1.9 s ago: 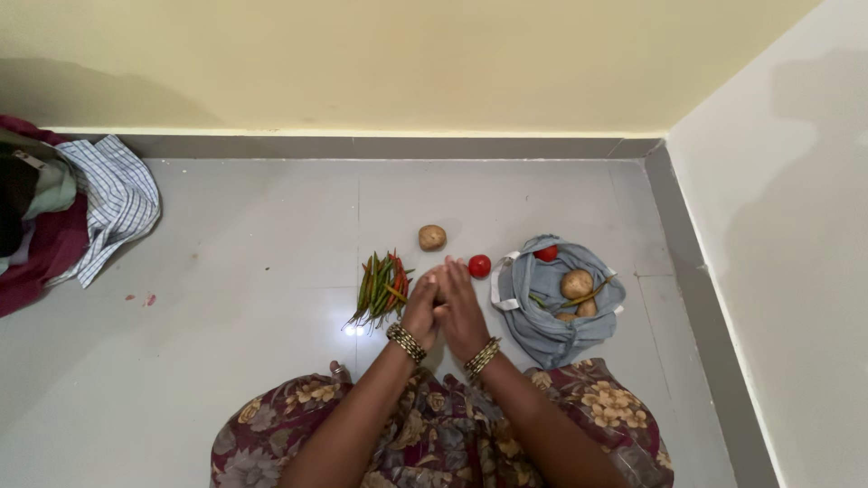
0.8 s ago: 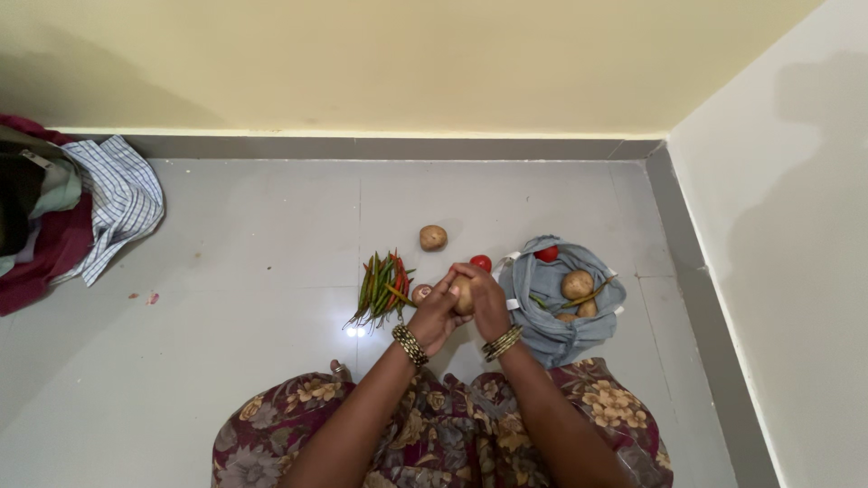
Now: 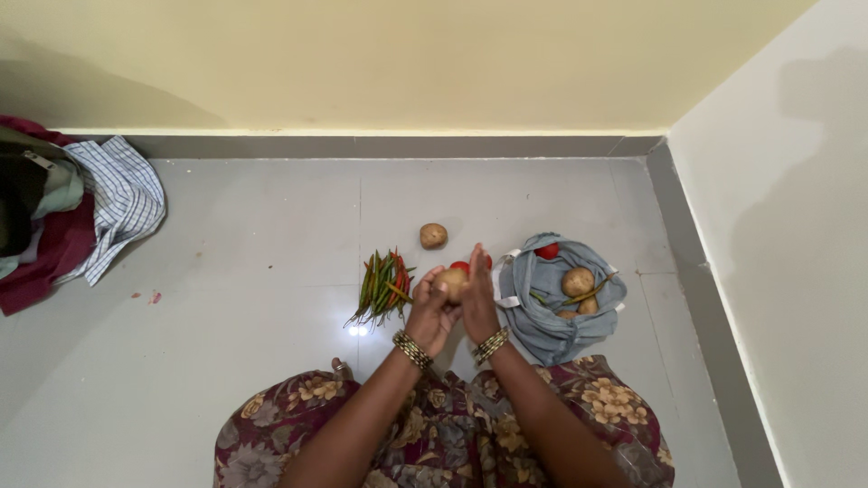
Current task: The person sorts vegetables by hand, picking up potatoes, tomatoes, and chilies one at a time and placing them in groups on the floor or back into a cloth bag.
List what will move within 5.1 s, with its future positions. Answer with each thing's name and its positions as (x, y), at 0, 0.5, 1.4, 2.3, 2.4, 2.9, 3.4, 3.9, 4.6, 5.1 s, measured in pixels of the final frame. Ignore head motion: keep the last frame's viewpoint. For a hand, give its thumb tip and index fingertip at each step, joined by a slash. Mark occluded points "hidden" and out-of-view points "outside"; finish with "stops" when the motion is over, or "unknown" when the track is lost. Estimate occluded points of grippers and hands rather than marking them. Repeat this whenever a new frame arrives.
brown potato: (453, 283) (425, 272) (425, 270) (429, 273) (426, 271) (464, 301) (458, 294) (452, 287) (458, 292) (436, 282)
left hand: (445, 281)/(444, 269) (427, 274)/(415, 258) (413, 259)/(430, 263) (426, 272)/(423, 267) (421, 264)/(421, 256) (465, 302)/(462, 291) (420, 266)/(443, 265) (455, 283)/(454, 275) (436, 275)/(465, 279) (422, 269)/(446, 272)
right hand: (468, 277)/(481, 246) (435, 307)/(445, 271) (422, 326)/(428, 277) (431, 316)/(438, 272) (425, 322)/(433, 278) (485, 274)/(480, 247) (429, 312)/(434, 267) (464, 278)/(459, 260) (478, 276)/(456, 267) (436, 298)/(439, 270)

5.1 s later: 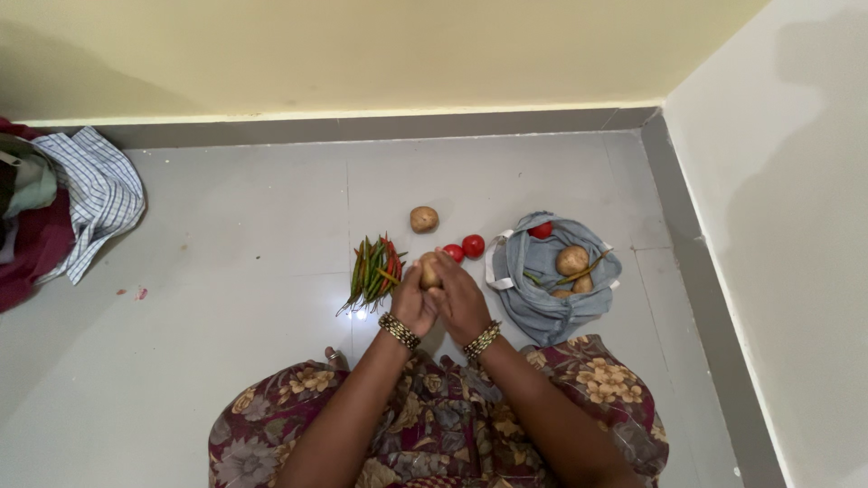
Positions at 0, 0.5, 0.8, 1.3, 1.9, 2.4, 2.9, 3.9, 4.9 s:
brown potato: (430, 270) (459, 287) (450, 283) (435, 276) (455, 224) (462, 227) stops
small bunch of chilies: (578, 275) (578, 275) (578, 275) (578, 275) (578, 275) (578, 275) (578, 275) (572, 275) (459, 272)
left hand: (416, 255)/(440, 258) (454, 279)/(460, 278) (448, 275)/(462, 273) (418, 268)/(430, 272) (426, 275)/(426, 266) (420, 274)/(422, 267) (406, 293)/(407, 285) (411, 297)/(413, 289) (459, 293)/(469, 291)
right hand: (431, 286)/(433, 257) (478, 254)/(445, 254) (460, 266)/(449, 254) (426, 291)/(434, 252) (445, 234)/(458, 209) (561, 270)/(561, 266) (533, 269)/(532, 266) (574, 256)/(586, 261) (467, 267)/(459, 264)

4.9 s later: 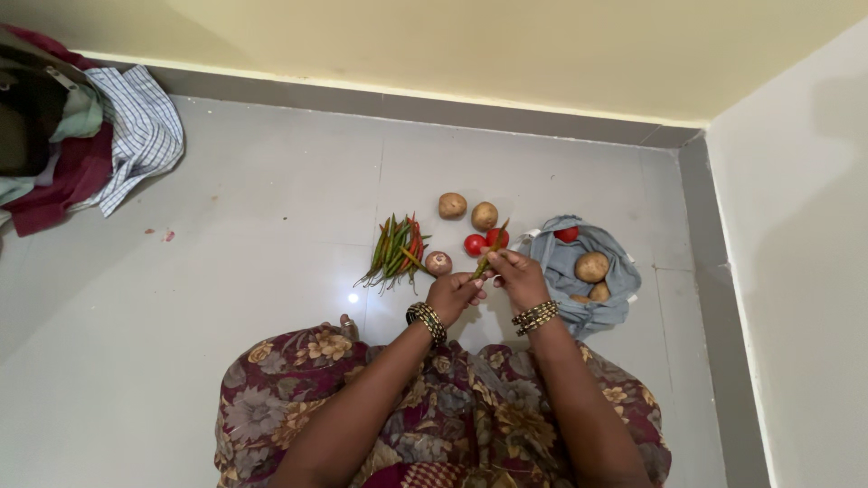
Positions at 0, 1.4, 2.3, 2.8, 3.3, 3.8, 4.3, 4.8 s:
small bunch of chilies: (490, 253) (488, 267) (404, 245) (402, 260) stops
red tomato: (567, 233) (567, 233) (557, 238) (565, 242) (510, 331) (556, 414) (533, 390) (526, 329)
left hand: (479, 281)/(488, 281) (479, 291)/(476, 300) (418, 277)/(404, 270) (431, 279)/(428, 267) (484, 295)/(509, 290) (540, 373)/(521, 324) (495, 343)/(537, 335) (528, 341)/(519, 294)
right hand: (493, 255)/(484, 252) (487, 255)/(471, 258) (544, 242)/(564, 231) (547, 240)/(575, 225) (498, 330)/(507, 298) (573, 428)/(562, 368) (519, 414)/(523, 382) (535, 290)/(512, 286)

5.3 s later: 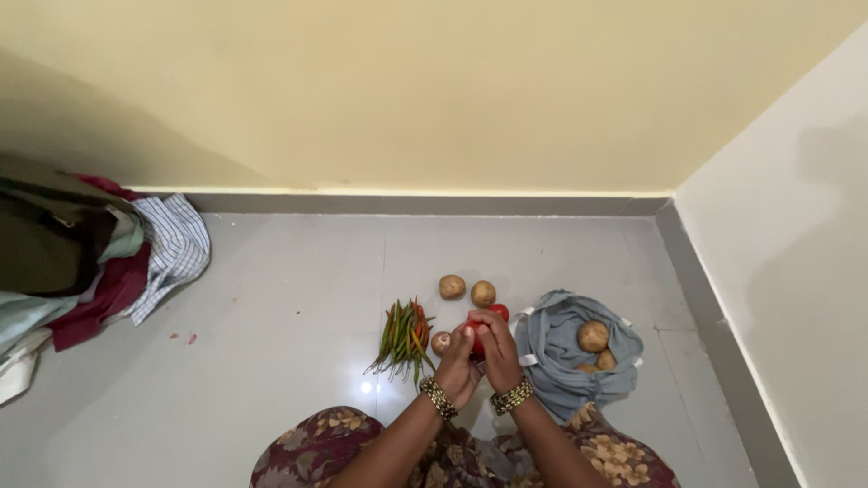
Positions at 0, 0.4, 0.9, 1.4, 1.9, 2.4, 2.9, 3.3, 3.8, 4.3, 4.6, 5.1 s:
red tomato: (476, 338) (450, 313) (482, 342) (460, 311) (467, 320) (487, 341) (488, 341) (490, 341) (454, 313) (488, 341) (483, 341) (452, 321)
left hand: (467, 327)/(480, 319) (434, 306)/(449, 301) (479, 339)/(480, 325) (458, 315)/(464, 308) (464, 318)/(465, 311) (487, 341)/(486, 325) (450, 311)/(464, 308) (484, 329)/(488, 327) (451, 312)/(456, 311) (483, 333)/(485, 329) (479, 333)/(479, 334) (436, 319)/(461, 321)
right hand: (483, 326)/(473, 317) (451, 349)/(446, 325) (500, 315)/(487, 302) (452, 351)/(460, 308) (471, 331)/(474, 305) (509, 309)/(479, 308) (445, 364)/(458, 321) (519, 312)/(488, 305) (448, 363)/(456, 320) (518, 314)/(479, 318) (506, 324)/(479, 326) (439, 364)/(449, 326)

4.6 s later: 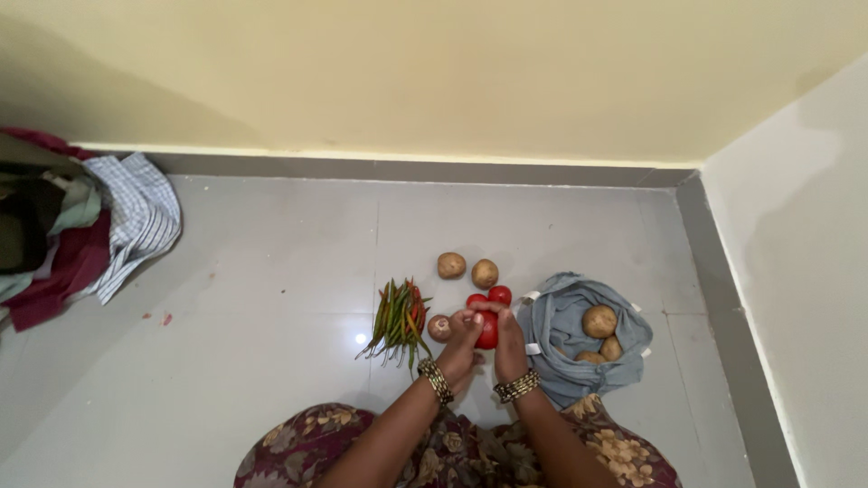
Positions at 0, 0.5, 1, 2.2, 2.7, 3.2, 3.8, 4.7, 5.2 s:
red tomato: (484, 329) (450, 312) (464, 331) hidden (468, 311) (474, 336) (456, 305) (455, 310) (481, 329)
left hand: (478, 316)/(477, 315) (432, 301)/(459, 303) (464, 322)/(461, 311) (446, 299)/(469, 297) (463, 304)/(465, 294) (477, 312)/(484, 308) (442, 292)/(458, 288) (436, 295)/(456, 294) (477, 320)/(476, 308)
right hand: (509, 311)/(478, 309) (437, 355)/(448, 313) (484, 314)/(464, 305) (452, 335)/(455, 304) (481, 315)/(479, 287) (484, 316)/(476, 291) (445, 350)/(453, 309) (449, 343)/(446, 311) (506, 298)/(472, 296)

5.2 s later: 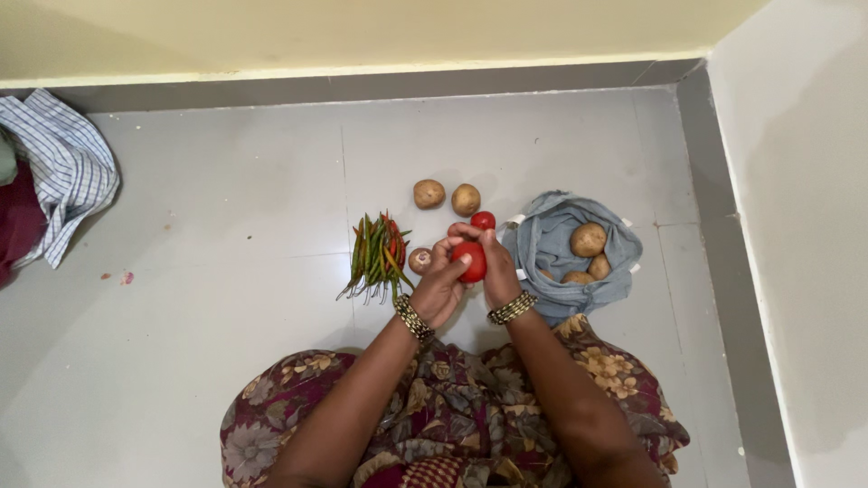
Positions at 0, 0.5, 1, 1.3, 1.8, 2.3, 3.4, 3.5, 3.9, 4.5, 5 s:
red tomato: (468, 262) (439, 240) (469, 261) (443, 238) (462, 259) (449, 244) (438, 236) (440, 243) (455, 247) (462, 259) (433, 231)
left hand: (463, 253)/(462, 240) (431, 234)/(445, 222) (460, 249)/(470, 243) (431, 228)/(453, 229) (455, 246)/(466, 238) (432, 228)/(462, 230) (420, 228)/(440, 229) (427, 227)/(451, 229) (444, 239)/(453, 232) (459, 249)/(467, 237) (413, 221)/(437, 218)
right hand: (492, 228)/(457, 228) (434, 285)/(443, 235) (505, 235)/(456, 236) (440, 283)/(445, 232) (486, 243)/(468, 217) (445, 272)/(446, 231) (429, 298)/(436, 248) (443, 277)/(450, 231) (465, 251)/(460, 224) (477, 244)/(465, 216) (422, 305)/(426, 251)

